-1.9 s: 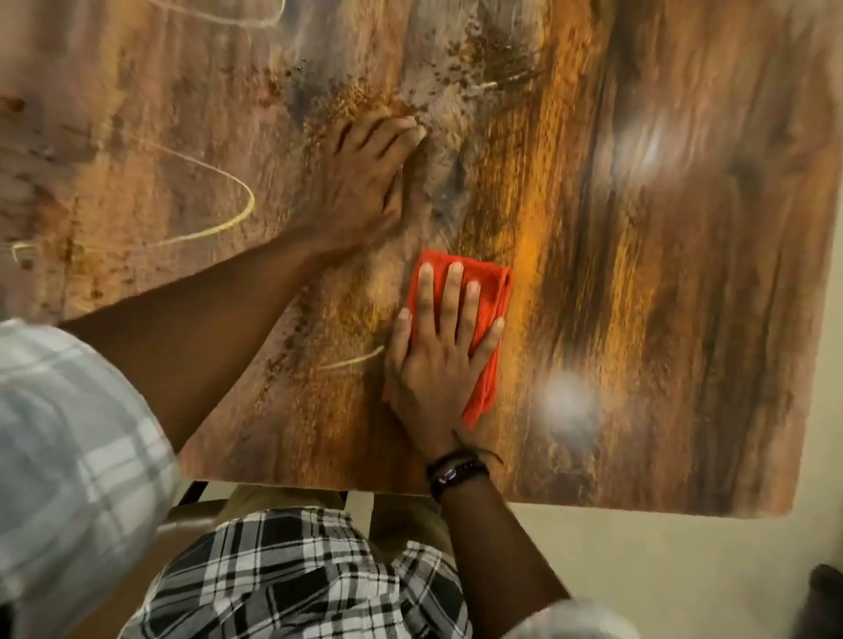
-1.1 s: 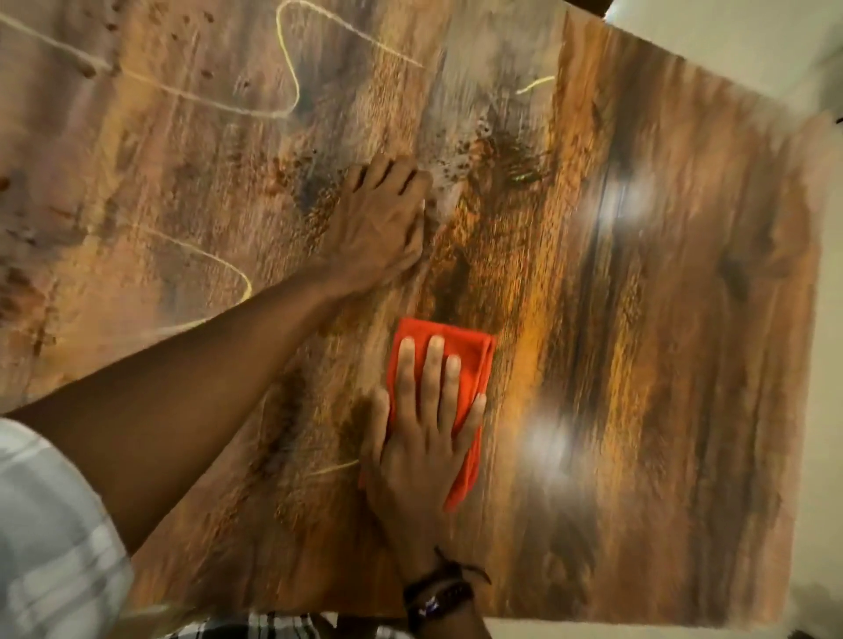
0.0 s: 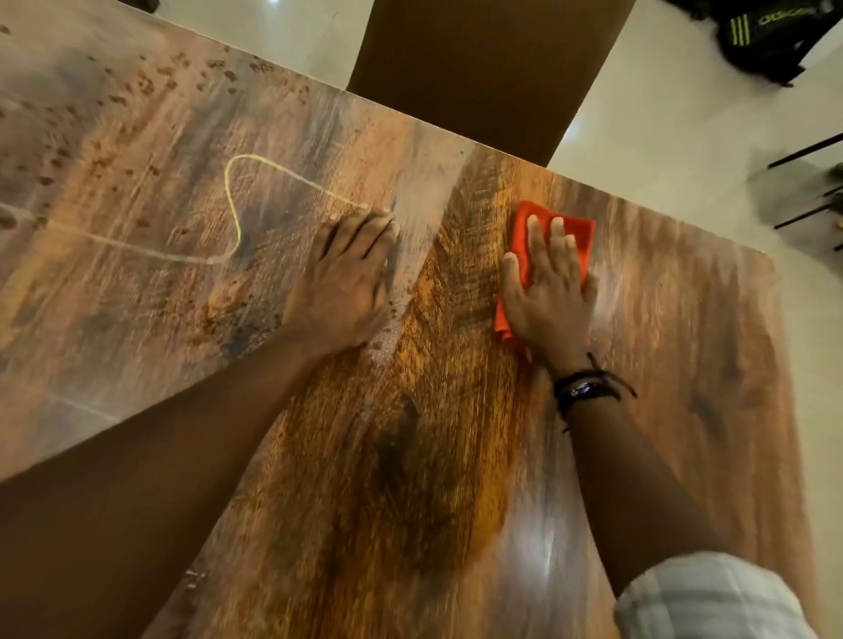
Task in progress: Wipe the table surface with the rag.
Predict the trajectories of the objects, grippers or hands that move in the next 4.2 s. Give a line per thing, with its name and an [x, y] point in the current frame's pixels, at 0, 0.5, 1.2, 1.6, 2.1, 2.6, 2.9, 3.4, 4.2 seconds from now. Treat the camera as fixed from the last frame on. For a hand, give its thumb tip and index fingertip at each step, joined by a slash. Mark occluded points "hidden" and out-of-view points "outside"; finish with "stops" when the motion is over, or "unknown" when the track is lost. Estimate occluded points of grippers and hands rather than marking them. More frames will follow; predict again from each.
red folded rag: [544, 277] [464, 175] [421, 306] [449, 166] [382, 288] [399, 188] [347, 413] [386, 251] [354, 429]
left hand: [385, 274]/[390, 223] [387, 260]/[379, 210] [304, 284]/[303, 240] [309, 286]/[310, 243] [291, 295]/[308, 240] [298, 289]/[305, 239] [302, 295]/[307, 239] [301, 283]/[305, 231] [223, 457]/[239, 393]
right hand: [513, 258]/[543, 218] [429, 147]/[448, 113] [383, 278]/[404, 233] [419, 137]/[442, 109] [345, 263]/[367, 218] [362, 163]/[386, 130] [305, 393]/[331, 339] [349, 219]/[373, 183] [295, 414]/[333, 356]

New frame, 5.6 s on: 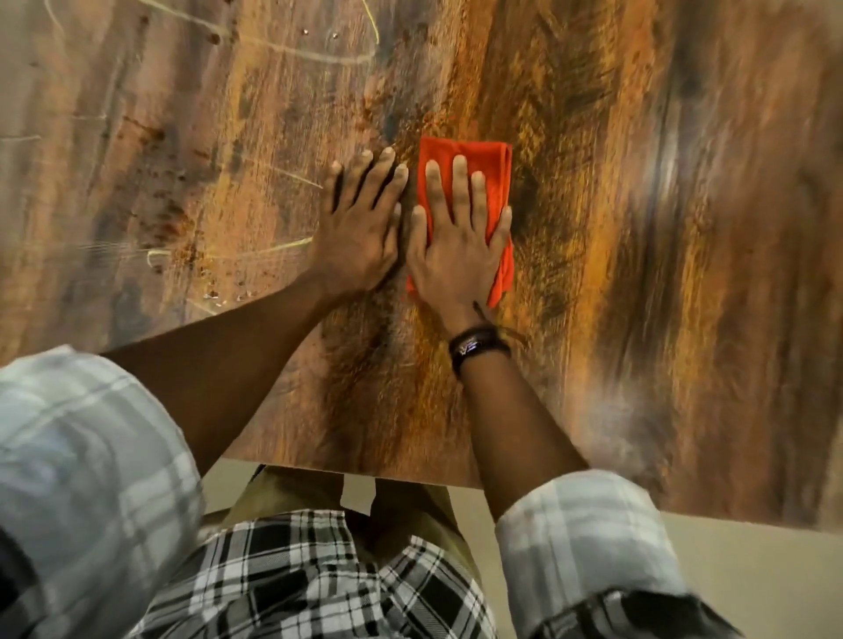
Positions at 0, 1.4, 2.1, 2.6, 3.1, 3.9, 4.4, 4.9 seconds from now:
red folded rag: [462, 219] [484, 406] [399, 255] [371, 259] [378, 264] [373, 253] outside [466, 5]
left hand: [393, 209]/[396, 168] [354, 253]/[363, 213] [328, 155]/[330, 114] [327, 170]/[334, 120] [330, 175]/[334, 121] [311, 87]/[315, 64] [333, 45]/[331, 5] [332, 43]/[332, 4]
right hand: [423, 215]/[439, 170] [452, 389]/[488, 350] [357, 242]/[383, 197] [325, 251]/[352, 207] [341, 251]/[367, 208] [330, 248]/[353, 199] outside outside

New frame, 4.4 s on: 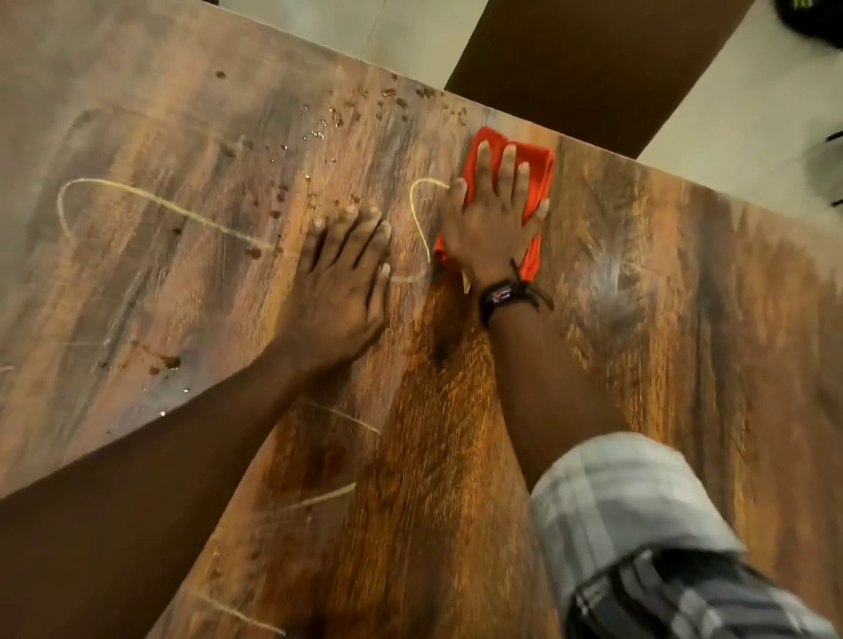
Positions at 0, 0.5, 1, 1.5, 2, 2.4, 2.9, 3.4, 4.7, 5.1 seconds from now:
red folded rag: [497, 206] [514, 233] [504, 146] [438, 322] [451, 128] [430, 305] [433, 164] [364, 474] [387, 271] [385, 280]
left hand: [383, 271]/[381, 226] [382, 270]/[381, 225] [384, 272]/[383, 226] [380, 278]/[371, 222] [379, 275]/[374, 217] [378, 275]/[373, 220] [365, 267]/[366, 225] [302, 337]/[304, 286] [297, 334]/[305, 285] [286, 327]/[301, 283]
right hand: [464, 183]/[493, 146] [478, 226]/[501, 181] [470, 121]/[499, 90] [399, 314]/[417, 263] [418, 103]/[440, 73] [392, 295]/[409, 247] [395, 146]/[416, 109] [325, 457]/[356, 398] [347, 248]/[381, 206] [345, 269]/[374, 224]

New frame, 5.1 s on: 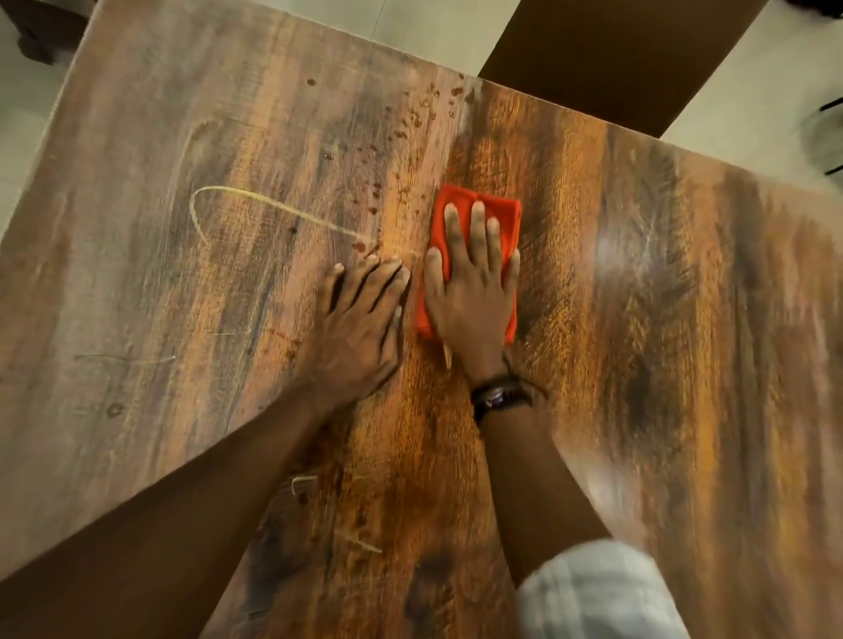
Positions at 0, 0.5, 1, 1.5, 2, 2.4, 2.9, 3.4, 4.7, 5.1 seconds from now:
red folded rag: [472, 266] [478, 144] [475, 278] [477, 198] [429, 626] [439, 400] [407, 566] [393, 476] [373, 343] [371, 448]
left hand: [396, 311]/[399, 272] [399, 315]/[401, 272] [398, 317]/[401, 272] [399, 314]/[400, 273] [360, 433]/[373, 382] [372, 427]/[376, 375] [366, 434]/[375, 375] [338, 406]/[353, 366] [279, 385]/[292, 339] [307, 258]/[305, 227]
right hand: [438, 258]/[458, 216] [446, 123]/[468, 88] [437, 274]/[457, 226] [442, 185]/[464, 146] [380, 622]/[409, 556] [398, 386]/[425, 338] [362, 560]/[392, 503] [351, 466]/[381, 410] [334, 330]/[370, 288] [331, 433]/[362, 379]

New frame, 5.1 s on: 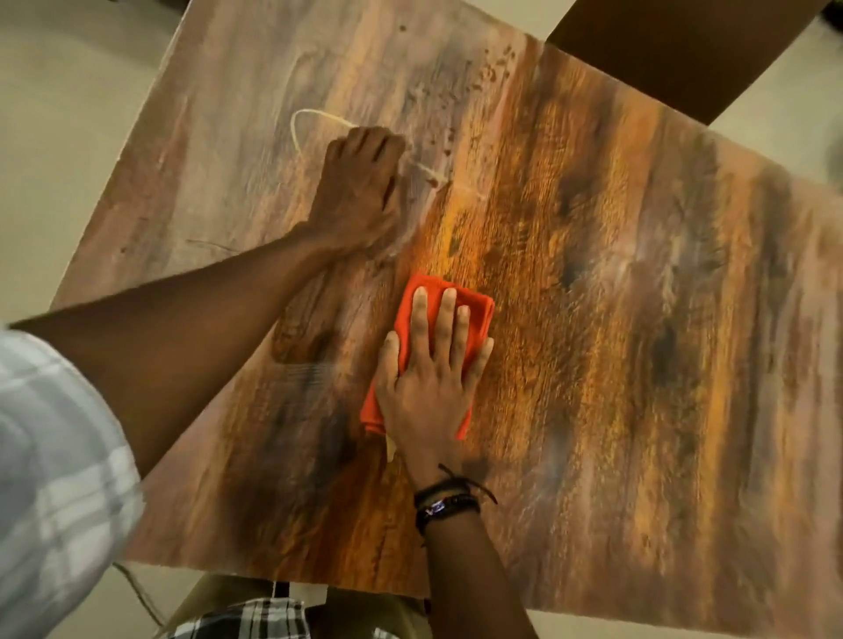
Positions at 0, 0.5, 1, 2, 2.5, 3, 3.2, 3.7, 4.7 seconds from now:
red folded rag: [429, 358] [510, 117] [433, 270] [469, 195] [489, 44] [454, 205] [477, 101] [446, 204] [405, 310]
left hand: [395, 179]/[393, 154] [407, 154]/[408, 120] [402, 157]/[401, 121] [405, 154]/[405, 117] [402, 150]/[407, 112] [405, 157]/[405, 119] [403, 159]/[408, 112] [406, 153]/[406, 117] [306, 245]/[310, 201]
right hand: [395, 341]/[427, 298] [488, 92]/[516, 65] [399, 257]/[420, 216] [434, 186]/[452, 142] [461, 17]/outside [423, 189]/[440, 147] [450, 69]/[468, 38] [415, 190]/[435, 151] [371, 294]/[398, 252]

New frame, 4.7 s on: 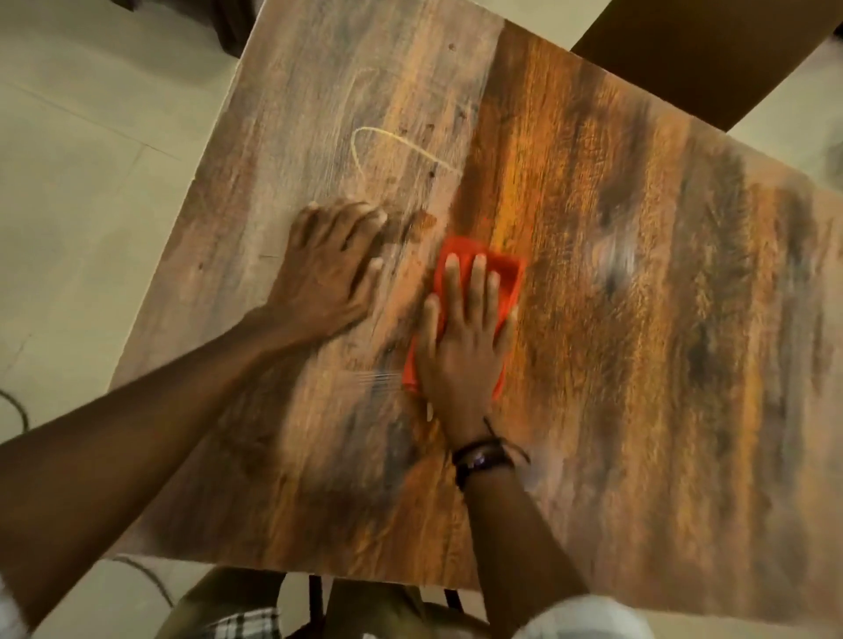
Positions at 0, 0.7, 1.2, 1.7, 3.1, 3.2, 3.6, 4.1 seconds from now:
red folded rag: [465, 320] [473, 232] [392, 511] [425, 310] [392, 380] [392, 383] [475, 117] [451, 165]
left hand: [375, 260]/[376, 217] [370, 274]/[371, 234] [369, 283]/[373, 241] [368, 277]/[375, 238] [362, 181]/[358, 172] [365, 176]/[363, 150] [373, 165]/[368, 123] [368, 168]/[364, 131]
right hand: [433, 305]/[457, 264] [441, 210]/[467, 175] [356, 495]/[388, 445] [391, 289]/[423, 253] [355, 367]/[385, 321] [357, 367]/[386, 320] [452, 91]/[476, 60] [419, 147]/[442, 105]

